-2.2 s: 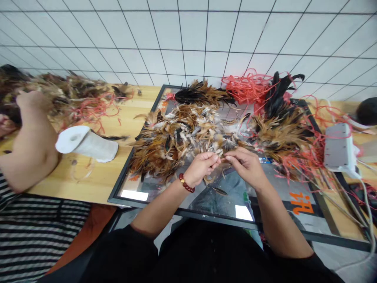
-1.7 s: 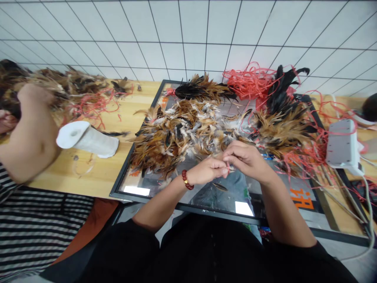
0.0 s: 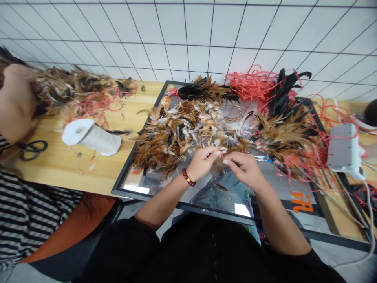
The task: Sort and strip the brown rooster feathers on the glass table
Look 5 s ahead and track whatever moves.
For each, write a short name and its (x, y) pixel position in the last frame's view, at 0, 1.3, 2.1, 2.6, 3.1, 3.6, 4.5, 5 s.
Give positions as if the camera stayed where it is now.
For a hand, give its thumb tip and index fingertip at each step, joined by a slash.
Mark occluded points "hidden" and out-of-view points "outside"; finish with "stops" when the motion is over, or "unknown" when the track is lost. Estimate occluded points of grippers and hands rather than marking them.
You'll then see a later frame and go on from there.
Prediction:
left hand: (222, 154)/(222, 163) (218, 145)/(216, 151) (227, 163)/(227, 170) (224, 155)/(223, 167) (230, 158)/(227, 159) (226, 156)/(225, 159) (221, 159)/(227, 159) (219, 158)/(225, 157)
right hand: (224, 160)/(224, 166) (225, 155)/(226, 158) (224, 159)/(222, 159) (227, 156)/(226, 160) (230, 158)/(229, 160) (225, 161)/(221, 153) (229, 158)/(224, 162) (229, 156)/(227, 159)

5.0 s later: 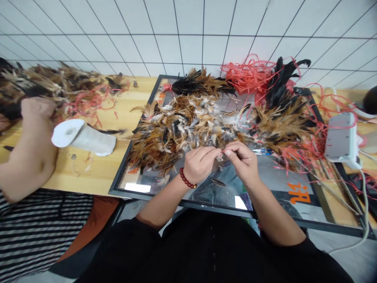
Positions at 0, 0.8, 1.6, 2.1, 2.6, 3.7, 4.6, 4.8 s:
left hand: (215, 155)/(222, 153) (219, 148)/(215, 154) (225, 158)/(221, 156) (225, 155)/(221, 156) (228, 156)/(221, 158) (222, 156)/(214, 152) (218, 156)/(218, 155) (218, 155)/(218, 155)

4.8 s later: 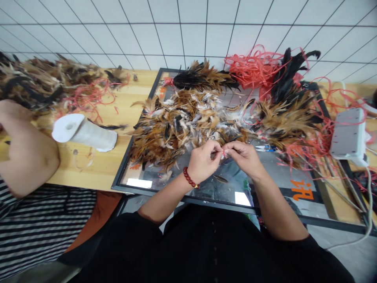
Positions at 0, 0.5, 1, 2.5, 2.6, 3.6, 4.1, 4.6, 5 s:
small brown feather tuft with red string: (224, 153) (223, 156) (226, 149) (226, 149) (226, 149) (225, 146) (224, 148) (223, 149) (219, 147)
left hand: (221, 151)/(221, 152) (220, 152)/(220, 153) (223, 151)/(220, 144) (228, 151)/(225, 142) (227, 150)/(224, 142) (224, 144)/(222, 144) (224, 143)/(221, 146) (224, 144)/(221, 148) (217, 136)/(213, 143)
right hand: (224, 150)/(221, 153) (224, 151)/(223, 155) (228, 147)/(227, 149) (221, 155)/(224, 145) (220, 157)/(223, 144) (229, 143)/(228, 145) (226, 144)/(227, 139) (222, 145)/(226, 145) (223, 146)/(222, 141)

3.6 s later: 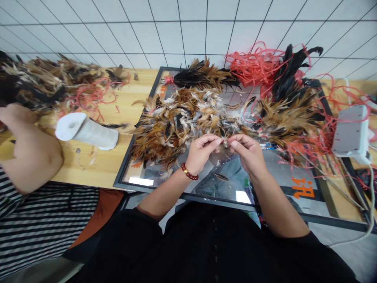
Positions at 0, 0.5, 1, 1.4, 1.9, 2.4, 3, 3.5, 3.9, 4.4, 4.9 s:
small brown feather tuft with red string: (225, 144) (224, 146) (223, 147) (220, 145) (216, 147) (219, 145) (218, 145) (219, 147) (222, 147) (223, 149) (224, 149)
left hand: (225, 141)/(223, 142) (224, 140)/(222, 144) (224, 142)/(221, 145) (217, 134)/(214, 141) (216, 133)/(212, 140) (216, 133)/(211, 140) (217, 134)/(212, 140) (217, 134)/(214, 141) (223, 138)/(218, 143) (226, 139)/(221, 144) (226, 147)/(230, 147)
right hand: (229, 141)/(229, 143) (227, 142)/(228, 137) (223, 143)/(226, 143) (224, 144)/(222, 139) (218, 156)/(222, 155) (224, 145)/(225, 139) (225, 146)/(226, 147) (224, 148)/(226, 148) (227, 144)/(233, 142) (228, 147)/(228, 148) (225, 146)/(228, 146)

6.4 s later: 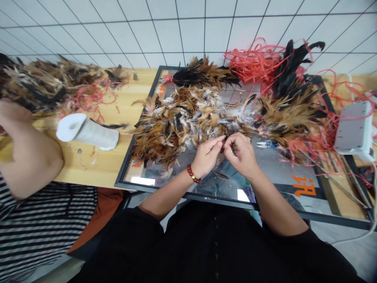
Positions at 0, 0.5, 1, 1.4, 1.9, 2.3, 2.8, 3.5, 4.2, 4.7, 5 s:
left hand: (223, 142)/(228, 138) (224, 142)/(222, 140) (228, 148)/(223, 139) (219, 136)/(221, 137) (222, 140)/(223, 144) (224, 144)/(223, 134) (222, 142)/(224, 144) (226, 143)/(221, 143) (220, 148)/(227, 150) (224, 145)/(222, 147) (227, 149)/(225, 150)
right hand: (225, 146)/(225, 148) (225, 146)/(226, 147) (228, 142)/(228, 145) (225, 143)/(221, 138) (225, 141)/(225, 143) (235, 133)/(235, 137) (227, 138)/(228, 140) (226, 146)/(226, 147) (223, 153)/(220, 155) (228, 144)/(221, 139) (227, 144)/(224, 146)

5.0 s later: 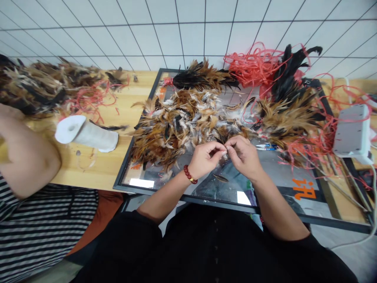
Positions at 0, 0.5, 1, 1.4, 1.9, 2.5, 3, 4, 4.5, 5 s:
small brown feather tuft with red string: (226, 152) (223, 149) (225, 152) (224, 150) (222, 151) (224, 152) (222, 149) (226, 156) (228, 149) (226, 143)
left hand: (227, 151)/(225, 153) (225, 146)/(219, 147) (229, 150)/(223, 151) (226, 149)/(221, 151) (225, 147)/(220, 148) (228, 151)/(220, 148) (224, 149)/(221, 143) (220, 153)/(227, 156) (233, 158)/(225, 153) (222, 143)/(218, 141)
right hand: (227, 147)/(224, 149) (228, 150)/(225, 151) (227, 147)/(224, 145) (227, 148)/(226, 148) (224, 151)/(224, 151) (230, 152)/(222, 143) (226, 151)/(223, 151) (227, 155)/(226, 156) (234, 145)/(232, 147) (234, 144)/(230, 142)

